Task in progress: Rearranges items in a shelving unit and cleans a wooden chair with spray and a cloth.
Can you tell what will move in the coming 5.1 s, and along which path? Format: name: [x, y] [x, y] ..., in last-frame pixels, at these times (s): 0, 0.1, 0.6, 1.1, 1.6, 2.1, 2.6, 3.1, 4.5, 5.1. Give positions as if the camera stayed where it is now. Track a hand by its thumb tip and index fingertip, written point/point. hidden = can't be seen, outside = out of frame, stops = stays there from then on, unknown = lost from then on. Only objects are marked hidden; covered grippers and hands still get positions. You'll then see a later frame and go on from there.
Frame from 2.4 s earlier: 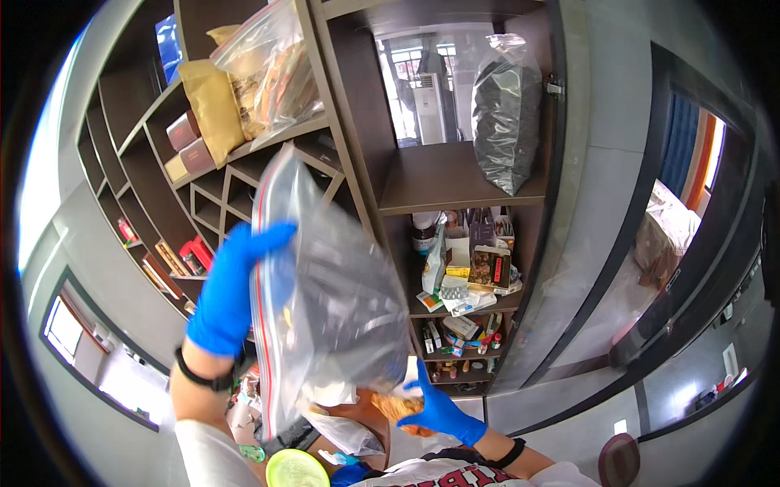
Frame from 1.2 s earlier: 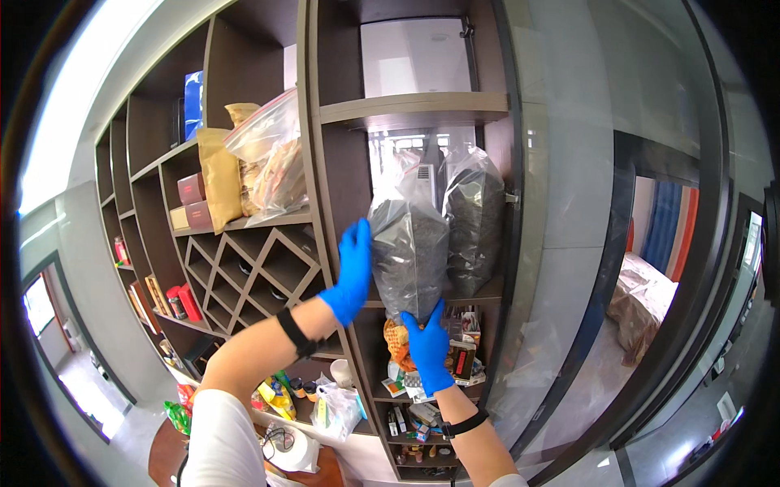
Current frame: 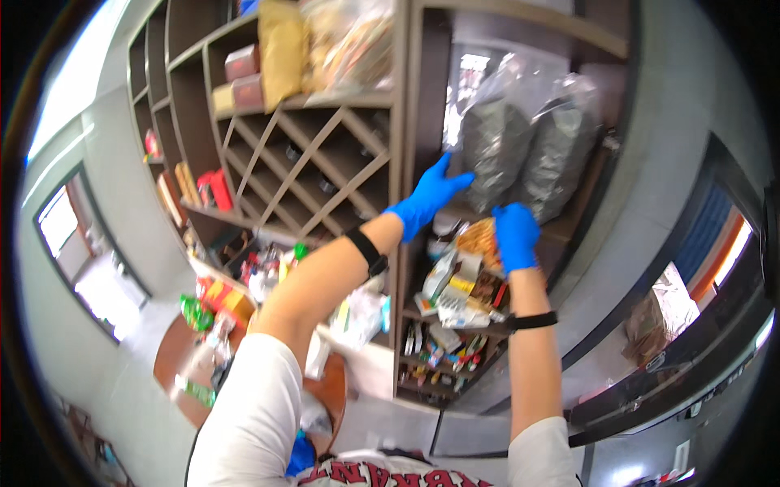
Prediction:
full clear zip bag of dark tea leaves: [494, 142] [515, 145] [515, 145] [515, 145] [515, 145] [515, 145] [515, 145] [515, 145] [515, 145] [520, 102]
partly filled clear zip bag of dark tea leaves: [314, 419] [314, 419] [314, 419] [301, 398] [313, 402] [384, 374] [438, 339] [544, 276] [449, 134] [441, 130]
orange checked cloth: [479, 242] [498, 248] [409, 423] [405, 447] [397, 432] [401, 432] [443, 403] [530, 374] [463, 191] [495, 169]
left hand: [472, 176]/[453, 151] [472, 198]/[465, 176] [304, 424]/[312, 429] [320, 415]/[318, 426] [333, 393]/[333, 409] [398, 404]/[396, 416] [376, 398]/[387, 397] [412, 328]/[445, 328] [469, 239]/[416, 184] [457, 218]/[408, 181]
right hand: [497, 209]/[507, 218] [514, 217]/[520, 226] [406, 396]/[403, 404] [405, 429]/[405, 436] [388, 445]/[404, 421] [402, 408]/[411, 394] [463, 376]/[472, 363] [593, 362]/[583, 330] [470, 140]/[465, 104] [495, 109]/[513, 108]

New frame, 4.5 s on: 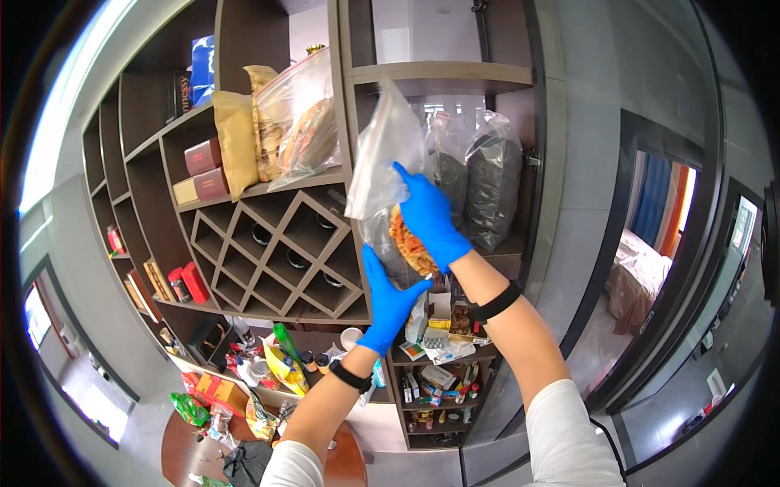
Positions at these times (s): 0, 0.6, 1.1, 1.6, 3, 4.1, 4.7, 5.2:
full clear zip bag of dark tea leaves: [447, 170] [441, 146] [458, 184] [445, 174] [451, 217] [442, 195] stops
partly filled clear zip bag of dark tea leaves: [388, 195] [378, 193] [402, 166] [394, 152] [398, 157] [391, 160] [393, 162] [395, 164]
orange checked cloth: [411, 241] [433, 213] [480, 221] [441, 223] [427, 188] [395, 264] [403, 280] [403, 281]
left hand: [427, 281]/[370, 246] [412, 265]/[361, 245] [425, 233]/[371, 215] [414, 216]/[378, 190] [415, 219]/[374, 190] [388, 87]/[379, 102] [406, 168]/[364, 137] [408, 189]/[370, 160]
right hand: [406, 195]/[396, 165] [421, 160]/[437, 155] [489, 173]/[495, 177] [462, 170]/[467, 175] [417, 140]/[413, 143] [388, 212]/[413, 180] [385, 242]/[404, 200] [396, 241]/[402, 211]

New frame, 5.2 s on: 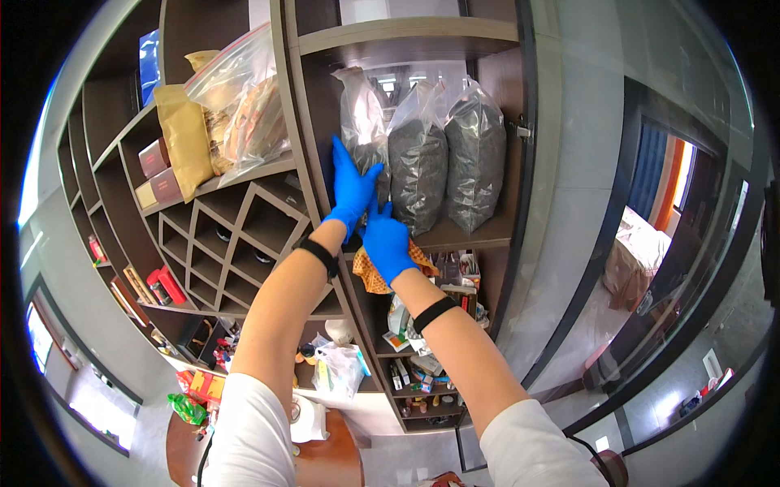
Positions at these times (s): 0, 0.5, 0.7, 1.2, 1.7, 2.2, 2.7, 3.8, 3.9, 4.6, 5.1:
partly filled clear zip bag of dark tea leaves: [364, 140] [363, 200] stops
orange checked cloth: [380, 269] [386, 404] [407, 447] [349, 470] [311, 482] [318, 458] stops
silver and green foil pouch: [397, 315] [397, 315] [397, 315] [397, 315] [397, 315] [397, 315] [394, 306] [384, 298] stops
white sachet with orange and green print: [396, 341] [396, 341] [396, 341] [396, 341] [396, 341] [396, 341] [396, 341] [396, 341] [396, 341] [393, 346] [342, 428]
left hand: [379, 167]/[334, 138] [363, 427]/[354, 405] [356, 474]/[346, 459] [354, 484]/[350, 477] [306, 484]/[299, 486] [341, 473]/[335, 470] outside outside outside outside [337, 433]/[348, 427]
right hand: [370, 225]/[375, 192] [397, 373]/[399, 370] [398, 428]/[400, 427] [386, 452]/[384, 446] [433, 463]/[432, 464] [417, 388]/[416, 384] [394, 286]/[409, 292] [402, 316]/[403, 313] [406, 329]/[406, 325] [400, 351]/[401, 344] [357, 436]/[346, 425]

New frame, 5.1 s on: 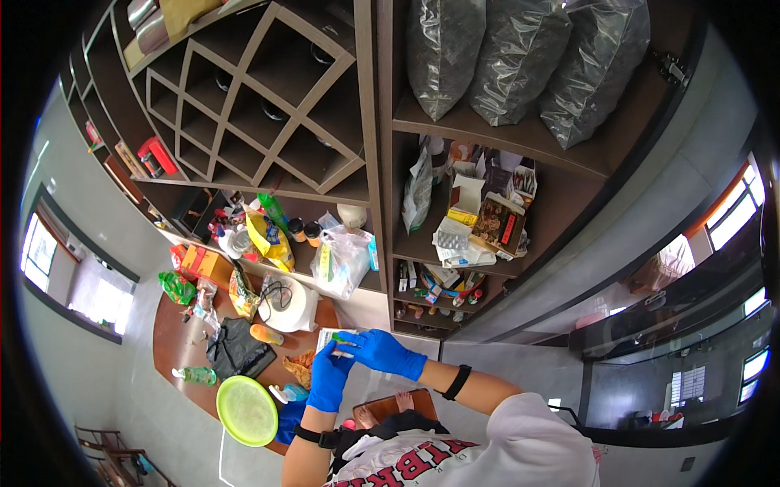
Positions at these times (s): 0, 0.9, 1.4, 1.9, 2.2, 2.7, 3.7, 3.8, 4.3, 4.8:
white sachet with orange and green print: [338, 341] [313, 394] [327, 379] [315, 372] [306, 368] [304, 379] hidden hidden hidden hidden
yellow and maroon cardboard box: [464, 202] [468, 195] [440, 231] [327, 375] [327, 382] [325, 397] [309, 396] [313, 403] [301, 423] [297, 422]
bunch of pale yellow medicine sachets: hidden hidden hidden hidden hidden hidden [335, 366] [337, 363] [356, 454] [348, 432]
left hand: [330, 343]/[344, 337] [306, 396]/[310, 386] [322, 375]/[324, 367] [292, 383]/[327, 364] [295, 389]/[314, 370] [294, 400]/[314, 385] [304, 411]/[300, 385] [293, 408]/[302, 386] [266, 425]/[282, 404] [262, 429]/[272, 411]
right hand: [353, 355]/[343, 340] [483, 199]/[488, 206] [464, 239]/[465, 243] [359, 353]/[363, 353] [354, 361]/[363, 363] [340, 392]/[334, 374] [338, 383]/[336, 373] [339, 384]/[336, 376] [362, 448]/[346, 444] [346, 439]/[326, 428]

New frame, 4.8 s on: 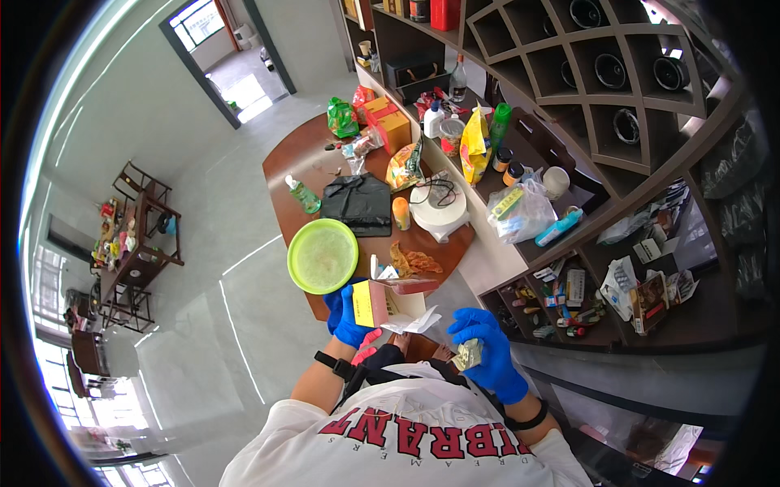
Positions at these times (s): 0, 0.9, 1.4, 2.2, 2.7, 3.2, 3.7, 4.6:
white sachet with orange and green print: hidden [420, 307] [437, 289] hidden hidden [348, 332] [343, 304] [416, 291]
yellow and maroon cardboard box: [386, 304] [393, 320] [412, 310] [402, 290] [406, 302] [375, 210] [372, 186] [372, 186]
bunch of pale yellow medicine sachets: [468, 354] hidden hidden [492, 326] [403, 336] [363, 233] [378, 252] [449, 288]
left hand: [344, 285]/[367, 278] [389, 300]/[409, 307] [407, 287]/[426, 292] [373, 275]/[401, 273] [367, 294]/[393, 291] [343, 324]/[352, 318] [348, 306]/[345, 293] [411, 275]/[426, 277]
right hand: [455, 358]/[457, 337] [406, 338]/[393, 328] [439, 324]/[439, 312] [486, 328]/[495, 319] [411, 336]/[409, 325] [372, 233]/[370, 222] [385, 253]/[383, 243] [461, 282]/[461, 273]

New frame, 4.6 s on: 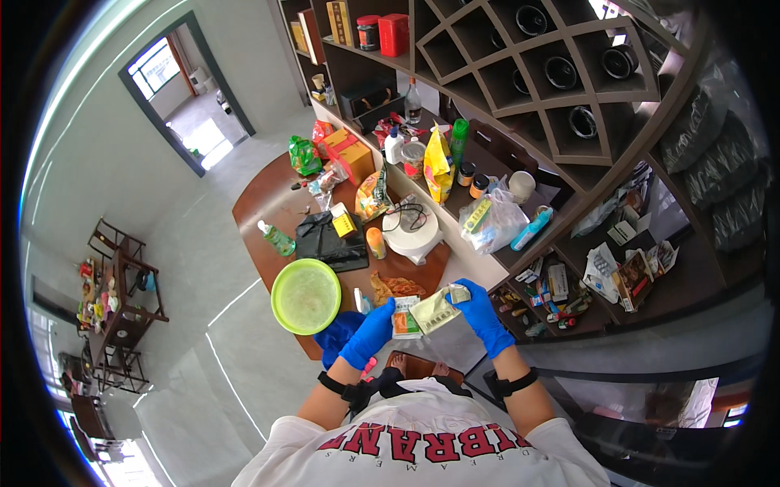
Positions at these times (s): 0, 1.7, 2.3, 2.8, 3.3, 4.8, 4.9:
white sachet with orange and green print: [405, 318] hidden [406, 294] hidden hidden hidden hidden
bunch of pale yellow medicine sachets: [436, 309] [402, 311] [407, 315] [412, 311] [415, 351] [370, 338] [376, 336]
left hand: [397, 303]/[412, 303] [394, 312]/[392, 301] [380, 294]/[408, 292] [398, 304]/[411, 300] [414, 335]/[422, 326] [364, 333]/[371, 330] [369, 334]/[374, 328]
right hand: [447, 302]/[445, 293] [429, 300]/[430, 304] [418, 333]/[414, 324] [436, 322]/[434, 317] [418, 323]/[406, 310] [619, 215]/[620, 217] [623, 217]/[624, 219]

